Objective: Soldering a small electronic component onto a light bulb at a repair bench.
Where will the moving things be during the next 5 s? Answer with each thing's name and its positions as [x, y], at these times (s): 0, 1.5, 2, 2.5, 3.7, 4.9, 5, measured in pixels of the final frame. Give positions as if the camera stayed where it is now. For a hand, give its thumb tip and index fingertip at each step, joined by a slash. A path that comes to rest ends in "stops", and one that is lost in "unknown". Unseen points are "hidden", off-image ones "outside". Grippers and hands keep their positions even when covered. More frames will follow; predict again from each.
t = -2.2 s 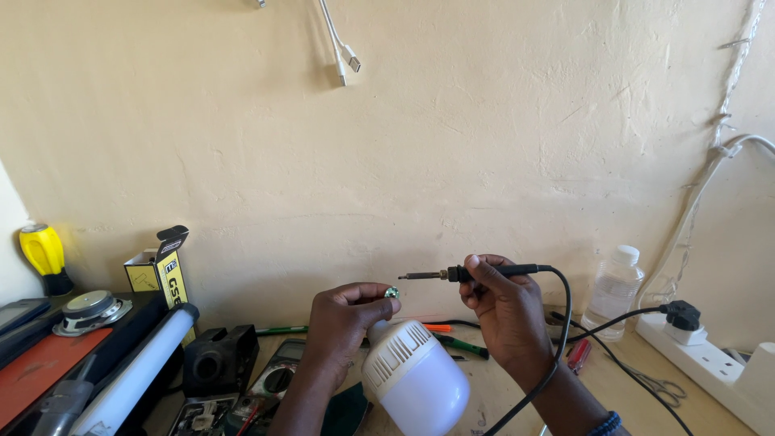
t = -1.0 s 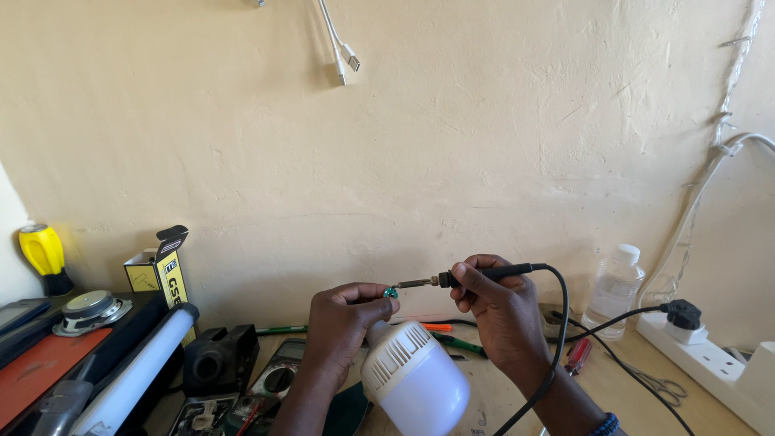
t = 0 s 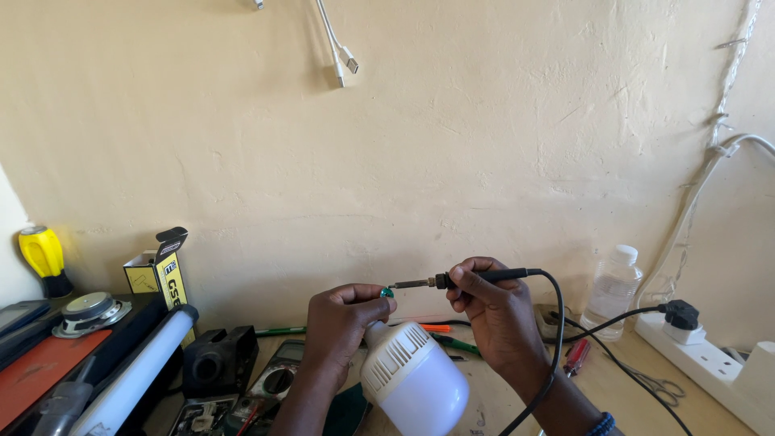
black soldering iron: [463, 279] [479, 272] [479, 272] [477, 272] [473, 275] [481, 268] [483, 268]
left hand: [393, 304]/[391, 295] [396, 305]/[392, 289] [390, 300]/[388, 283] [377, 295]/[390, 275] [378, 296]/[386, 286] [385, 312]/[395, 305] [387, 314]/[396, 306]
right hand: [454, 272]/[461, 272] [478, 256]/[483, 265] [478, 257]/[483, 266] [477, 258]/[482, 266] [467, 263]/[475, 265] [483, 254]/[490, 262] [489, 253]/[489, 257]

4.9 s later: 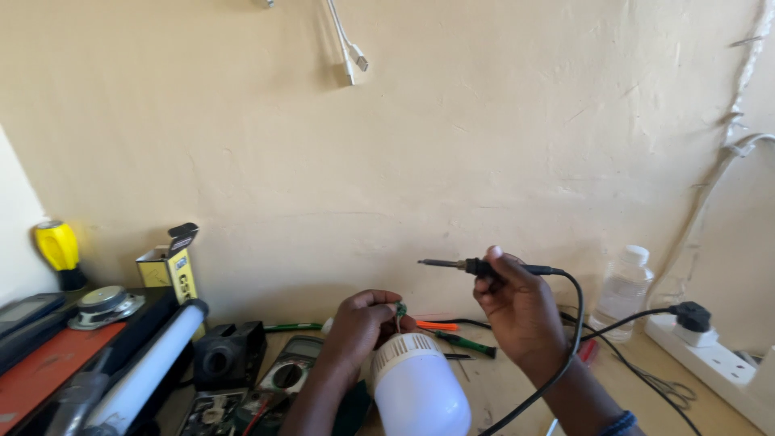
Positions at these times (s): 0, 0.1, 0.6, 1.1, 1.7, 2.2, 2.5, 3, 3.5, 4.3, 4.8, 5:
black soldering iron: [489, 266] [491, 266] [486, 272] [477, 272] [516, 282] [493, 311] [483, 312] [499, 307] [502, 301] [494, 301] [484, 302] [484, 303]
left hand: [392, 309]/[403, 302] [395, 311]/[404, 303] [403, 303]/[399, 320] [384, 292]/[381, 302] [340, 292]/[341, 297] [316, 390]/[295, 367] [283, 387]/[273, 386] [329, 339]/[346, 329] [371, 322]/[350, 313] [387, 324]/[356, 313] [370, 298]/[352, 311] [368, 297]/[362, 310]
right hand: [491, 253]/[498, 261] [497, 252]/[498, 255] [484, 253]/[482, 264] [474, 257]/[469, 267] [514, 261]/[507, 274] [476, 317]/[463, 319] [461, 313]/[451, 318] [512, 281]/[476, 295] [522, 278]/[486, 292] [516, 280]/[483, 292] stops

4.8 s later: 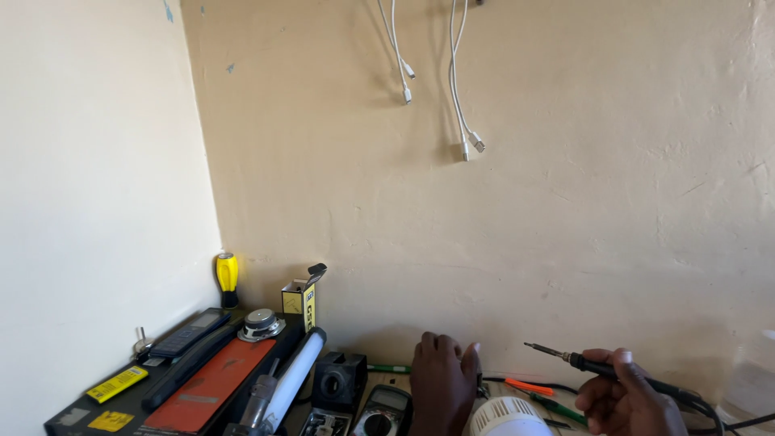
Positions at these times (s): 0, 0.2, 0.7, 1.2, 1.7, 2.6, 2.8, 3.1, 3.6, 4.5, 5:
black soldering iron: [591, 365] [590, 366] [594, 363] [593, 369] [595, 369] [608, 372] [607, 371] [605, 371] [611, 358] [601, 366] [598, 365]
left hand: [474, 346]/[456, 355] [475, 344]/[467, 356] [478, 350]/[469, 374] [477, 355]/[467, 385] [473, 358]/[462, 389] [480, 360]/[468, 392] [478, 360]/[471, 385] [473, 359]/[471, 361] [477, 355]/[477, 369] [477, 358]/[470, 368] [471, 357]/[471, 357]
right hand: [623, 347]/[584, 356] [625, 348]/[585, 357] [628, 356]/[590, 351] [621, 367]/[593, 349] [634, 360]/[590, 352] [627, 366]/[600, 362] [627, 365]/[601, 361] [620, 367]/[602, 358] [607, 343]/[594, 351] [606, 359]/[597, 358] [612, 354]/[592, 357]

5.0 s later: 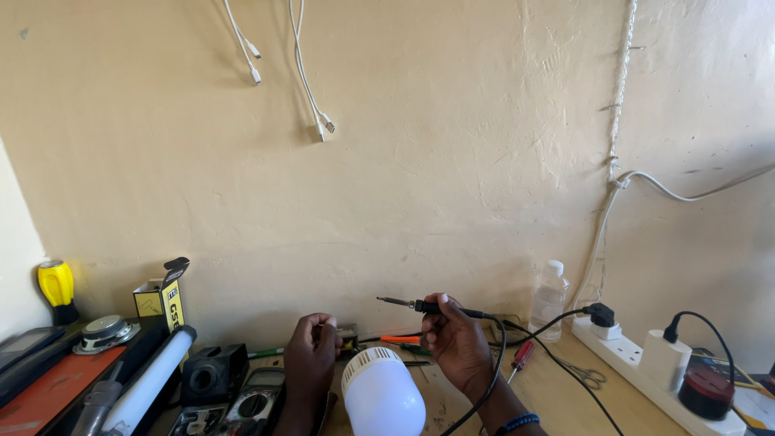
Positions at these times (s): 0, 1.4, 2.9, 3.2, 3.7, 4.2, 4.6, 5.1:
black soldering iron: [434, 308] [428, 309] [428, 309] [428, 310] [428, 310] [335, 250] [244, 165] [138, 343]
right hand: [442, 296]/[429, 302] [436, 298]/[424, 303] [436, 299]/[424, 303] [437, 298]/[424, 304] [436, 300]/[424, 304] [327, 244]/[321, 253] [233, 148]/[222, 182] [108, 344]/[145, 354]

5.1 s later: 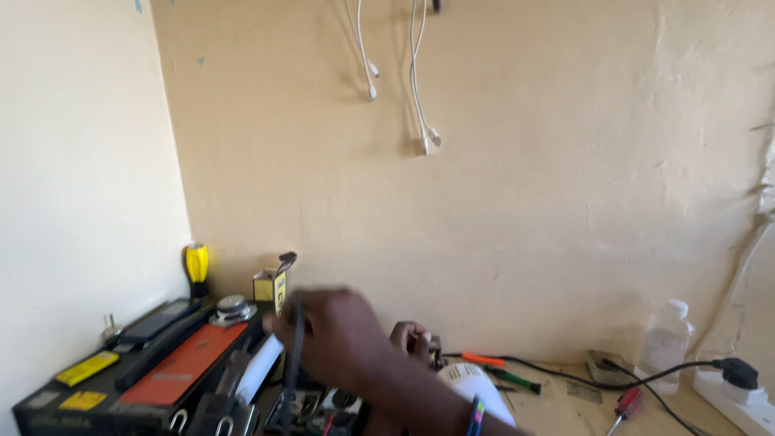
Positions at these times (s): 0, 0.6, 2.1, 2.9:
black soldering iron: [288, 322] [295, 363] [299, 376] [299, 376]
left hand: [426, 332]/[426, 332] [424, 334]/[427, 336] [435, 364]/[436, 367] [435, 367]/[433, 374]
right hand: [268, 319]/[290, 332] [294, 388]/[300, 376] [545, 389]/[532, 395] [536, 397]/[526, 402]

